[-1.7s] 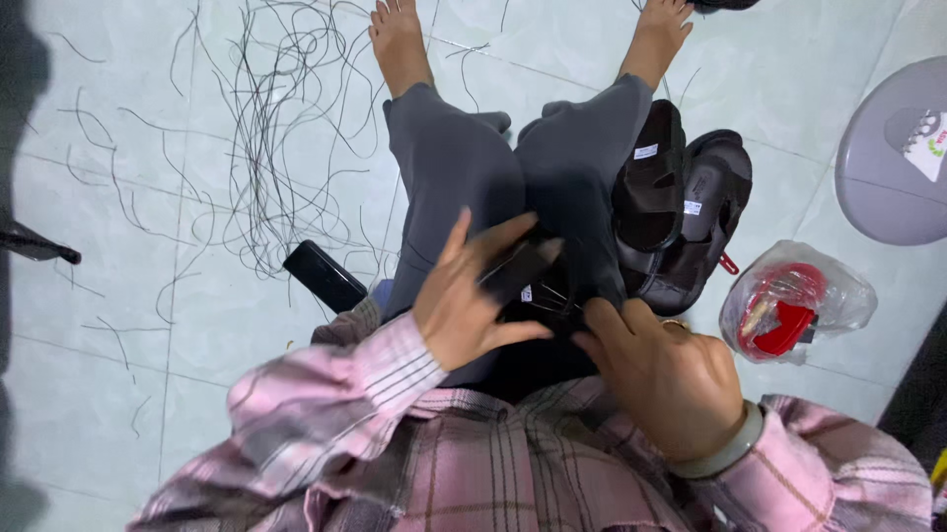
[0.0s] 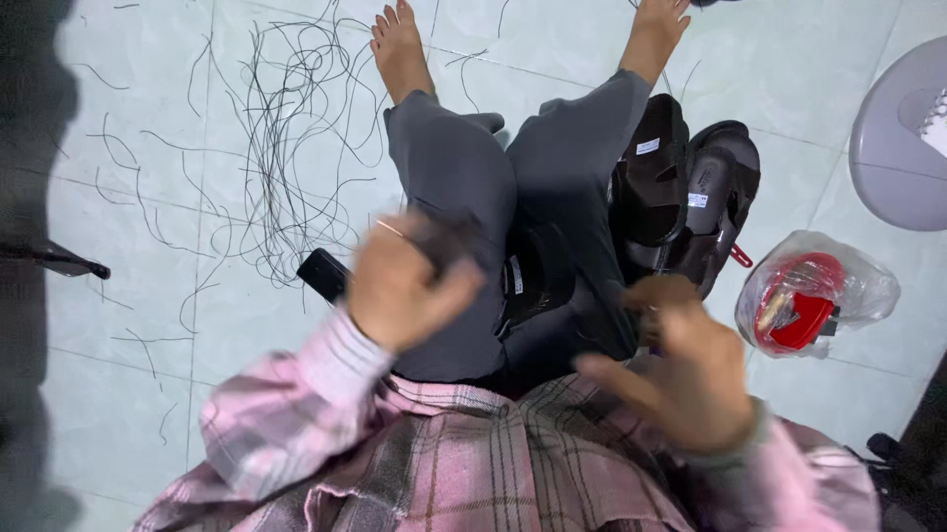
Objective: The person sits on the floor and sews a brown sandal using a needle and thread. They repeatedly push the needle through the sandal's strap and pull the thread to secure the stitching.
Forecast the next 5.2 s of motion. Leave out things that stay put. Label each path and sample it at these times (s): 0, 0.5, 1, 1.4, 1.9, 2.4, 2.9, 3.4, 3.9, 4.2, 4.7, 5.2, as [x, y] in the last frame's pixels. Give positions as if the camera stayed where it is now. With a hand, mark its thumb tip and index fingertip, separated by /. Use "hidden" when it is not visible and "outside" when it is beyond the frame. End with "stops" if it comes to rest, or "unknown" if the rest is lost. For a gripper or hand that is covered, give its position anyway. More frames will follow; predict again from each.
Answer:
dark brown sandal: [539, 272] [539, 272] [539, 272] [539, 272] [541, 288] [539, 275] [539, 275] [547, 285] [561, 275] [549, 289] [542, 279] [548, 265]
sewing awl with wooden handle: [645, 313] [639, 317] [633, 320] [662, 367] [606, 310] [598, 330] [587, 356] [580, 334] [582, 310] [582, 317] [581, 325] [646, 335]
black sewing thread: [451, 199] [444, 211] [455, 208] [463, 205] [384, 241] [322, 268] [273, 290] hidden hidden hidden hidden hidden
left hand: [467, 258]/[438, 236] [526, 316]/[538, 284] [500, 183]/[489, 208] [369, 77]/[386, 100] [553, 337]/[526, 240] [525, 371]/[534, 343] [281, 251]/[274, 231] [550, 338]/[543, 237] [556, 315]/[557, 239] [559, 353]/[529, 240] [522, 312]/[515, 304] [556, 317]/[536, 293]
right hand: [598, 358]/[622, 310] [732, 306]/[692, 275] [600, 324]/[595, 288] [678, 300]/[675, 344] [577, 301]/[568, 270] [586, 394]/[578, 376] [619, 392]/[606, 352] [615, 376]/[592, 326] [603, 347]/[595, 309] [596, 358]/[598, 331] [591, 351]/[590, 293] [681, 399]/[653, 325]

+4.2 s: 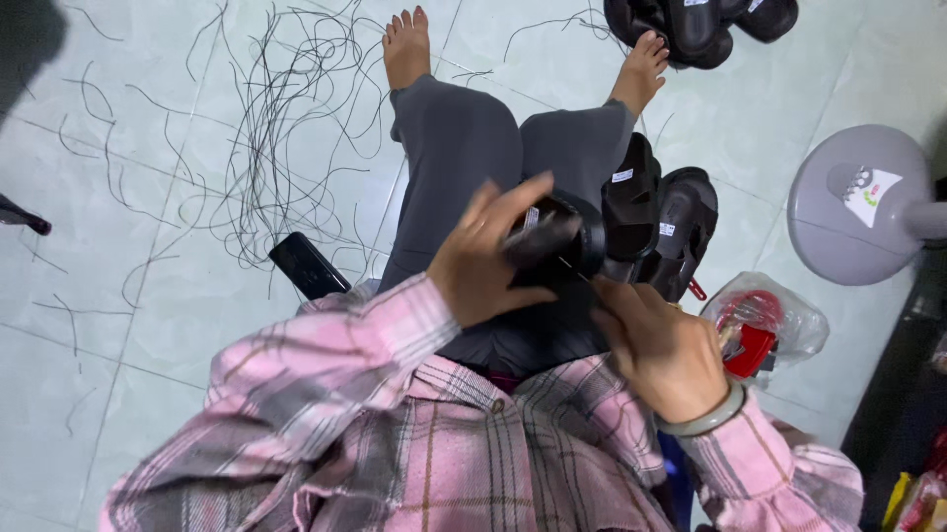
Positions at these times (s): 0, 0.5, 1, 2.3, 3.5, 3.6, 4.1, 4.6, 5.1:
sewing awl with wooden handle: [586, 279] [589, 280] [644, 298] hidden [638, 271] [625, 280] [592, 270] stops
black sewing thread: hidden hidden hidden hidden hidden [427, 228] [417, 220] [490, 244] [570, 270]
left hand: [567, 306]/[552, 189] [538, 259]/[533, 251] [563, 275]/[544, 254] [468, 276]/[458, 248] [351, 155]/[363, 139] [216, 146]/[237, 153] [550, 293]/[556, 196] [555, 284]/[551, 227] [545, 264]/[532, 270]
right hand: [597, 317]/[599, 294] [597, 304]/[600, 249] [674, 356]/[650, 290] [905, 306]/[886, 296] [663, 305]/[647, 259] [638, 311]/[619, 256] [630, 312]/[604, 259] [593, 306]/[603, 289] [598, 290]/[598, 246]

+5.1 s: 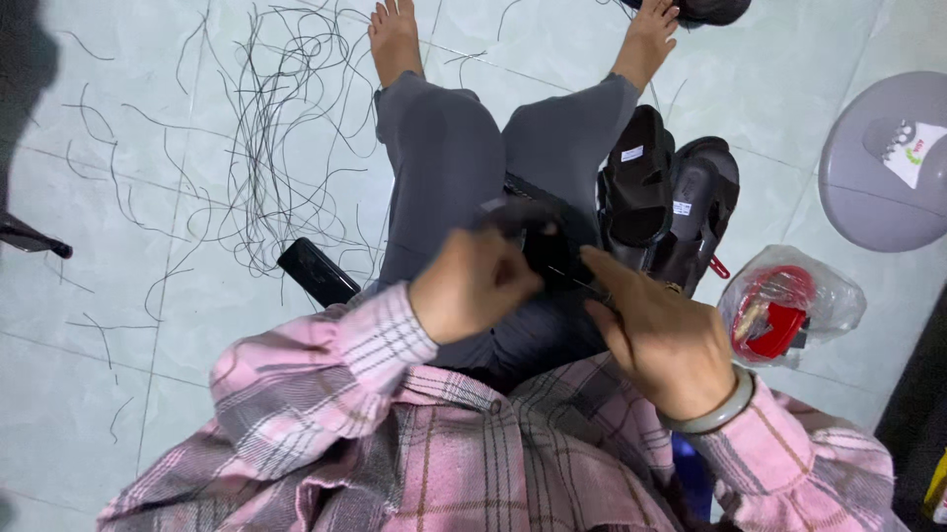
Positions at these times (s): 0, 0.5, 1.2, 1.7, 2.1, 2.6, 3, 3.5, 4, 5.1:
dark brown sandal: [550, 236] [544, 228] [539, 235] [539, 235] [539, 235] [539, 235] [542, 263] [538, 255] [538, 255] [549, 264]
sewing awl with wooden handle: [580, 285] [719, 348] [634, 313] [649, 308] [660, 304] [639, 326] [623, 342] [686, 352] [581, 317] [572, 296]
black sewing thread: [558, 290] [653, 318] [433, 169] [435, 195] [437, 210] [438, 223] hidden hidden hidden hidden
left hand: [535, 279]/[522, 285] [562, 280]/[569, 247] [521, 304]/[475, 314] [438, 292]/[387, 290] [383, 90]/[418, 95] [351, 146]/[313, 135] [532, 334]/[516, 261] [345, 310]/[354, 311] [479, 315]/[473, 219] [554, 315]/[570, 241]
right hand: [593, 305]/[592, 256] [733, 394]/[699, 315] [597, 304]/[590, 311] [810, 293]/[832, 232] [612, 301]/[609, 297] [716, 227]/[706, 203] [573, 349]/[567, 298] [643, 367]/[648, 322] [612, 363]/[589, 310] [606, 320]/[586, 299]

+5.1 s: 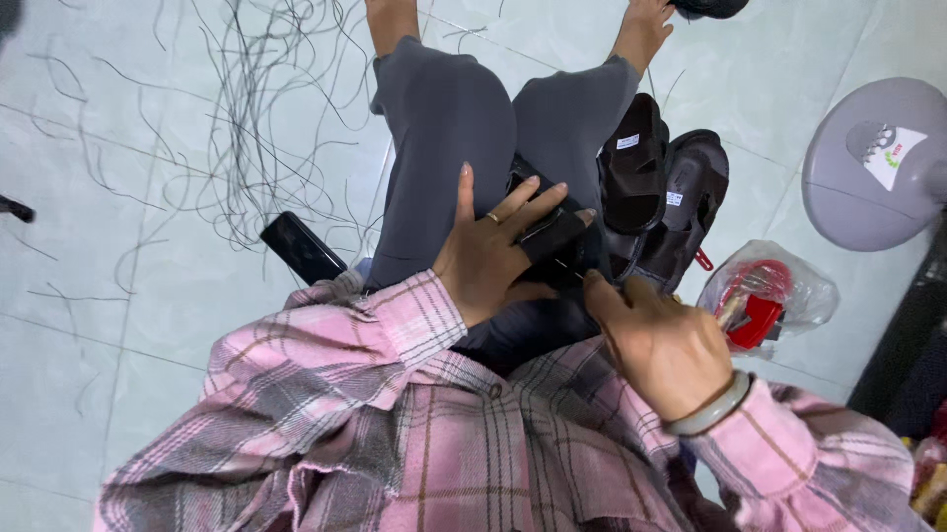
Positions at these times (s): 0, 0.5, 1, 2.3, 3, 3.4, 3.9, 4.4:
dark brown sandal: [556, 244] [554, 233] [551, 228] [547, 226] [547, 226] [547, 226] [547, 226] [561, 228]
sewing awl with wooden handle: [580, 276] [590, 288] hidden hidden [655, 333] [692, 267] [589, 280] [594, 275]
black sewing thread: hidden hidden hidden hidden [466, 226] [448, 236] [429, 247] [420, 232]
left hand: [559, 296]/[581, 220] [529, 344]/[541, 338] [554, 317]/[558, 263] [464, 278]/[444, 259] [342, 21]/[371, 40] [547, 280]/[508, 273] [311, 188]/[291, 158] [570, 292]/[574, 206]
right hand: [613, 301]/[594, 279] [613, 315]/[592, 263] [697, 332]/[627, 276] [861, 286]/[889, 243] [669, 282]/[660, 320] [669, 283]/[675, 246] [639, 317]/[601, 268] [641, 321]/[608, 276]

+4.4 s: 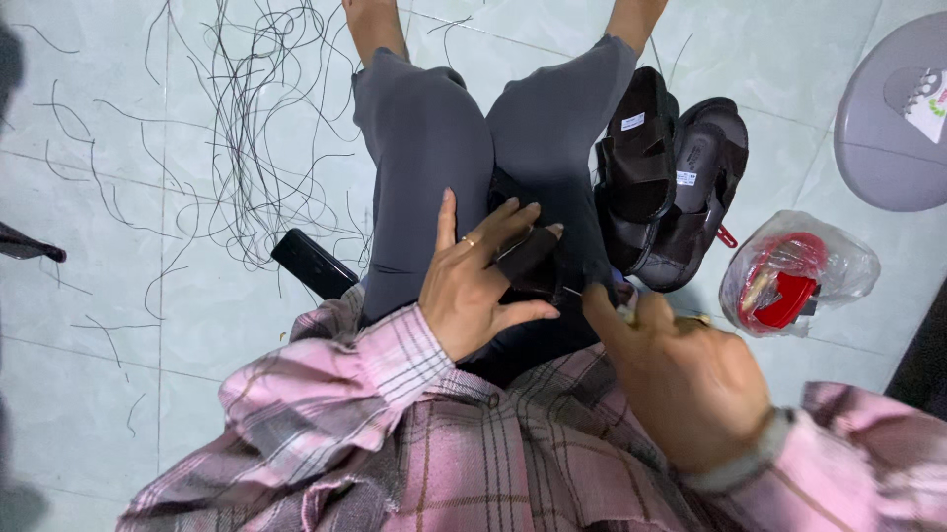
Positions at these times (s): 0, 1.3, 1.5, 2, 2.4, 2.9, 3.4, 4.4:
sewing awl with wooden handle: [583, 296] [715, 394] [659, 427] [625, 364] [636, 349] [649, 332] [716, 357] [569, 318]
black sewing thread: [397, 269] [657, 365] [612, 392] [429, 239] hidden hidden hidden [387, 272]
left hand: [559, 315]/[553, 229] [555, 326]/[554, 295] [502, 290]/[509, 275] [528, 362]/[526, 357] [464, 319]/[472, 293] [369, 152]/[393, 150] [480, 274]/[453, 271] [552, 345]/[498, 287]
right hand: [635, 342]/[597, 297] [757, 456]/[680, 346] [675, 453]/[665, 428] [580, 365]/[568, 359] [858, 297]/[854, 321] [603, 335]/[610, 337] [658, 343]/[654, 358] [628, 355]/[583, 305]

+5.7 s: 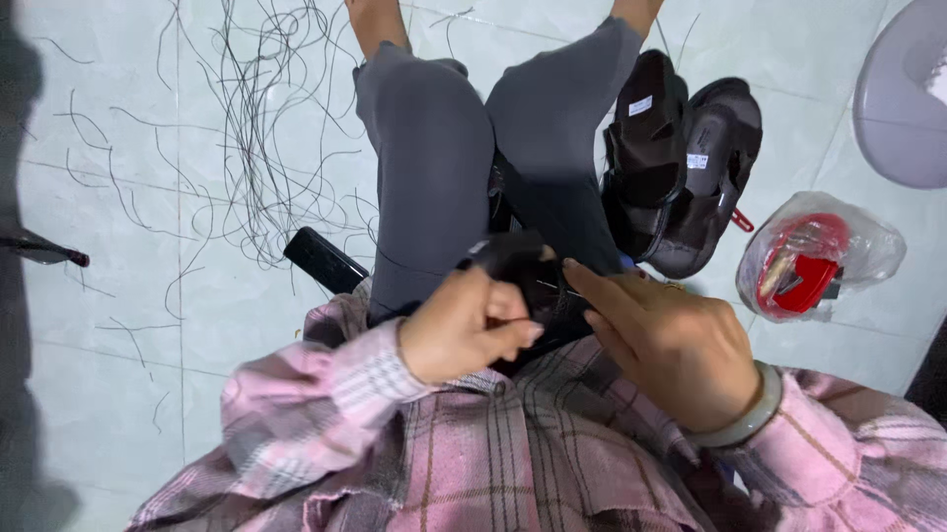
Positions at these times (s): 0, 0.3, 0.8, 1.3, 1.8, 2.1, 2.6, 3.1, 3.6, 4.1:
sewing awl with wooden handle: [565, 291] [563, 295] [744, 363] [624, 325] [647, 347] [641, 322] [619, 355] [645, 319] [667, 288] [709, 330]
black sewing thread: [414, 270] [416, 272] [661, 328] [430, 205] [429, 209] [429, 202] [436, 209] [425, 243] [416, 271] hidden
left hand: [539, 323]/[524, 300] [543, 316]/[529, 210] [551, 294]/[528, 289] [492, 295]/[439, 310] [494, 324]/[474, 332] [503, 329]/[485, 337] [534, 365]/[540, 347] [492, 299]/[488, 271] [351, 126]/[392, 116] [493, 246]/[484, 248]
right hand: [596, 320]/[573, 270] [598, 322]/[571, 272] [767, 402]/[735, 332] [579, 333]/[596, 308] [572, 362]/[585, 325] [584, 325]/[577, 338] [570, 347]/[556, 334] [804, 263]/[801, 212] [619, 288]/[621, 301] [665, 317]/[651, 335]

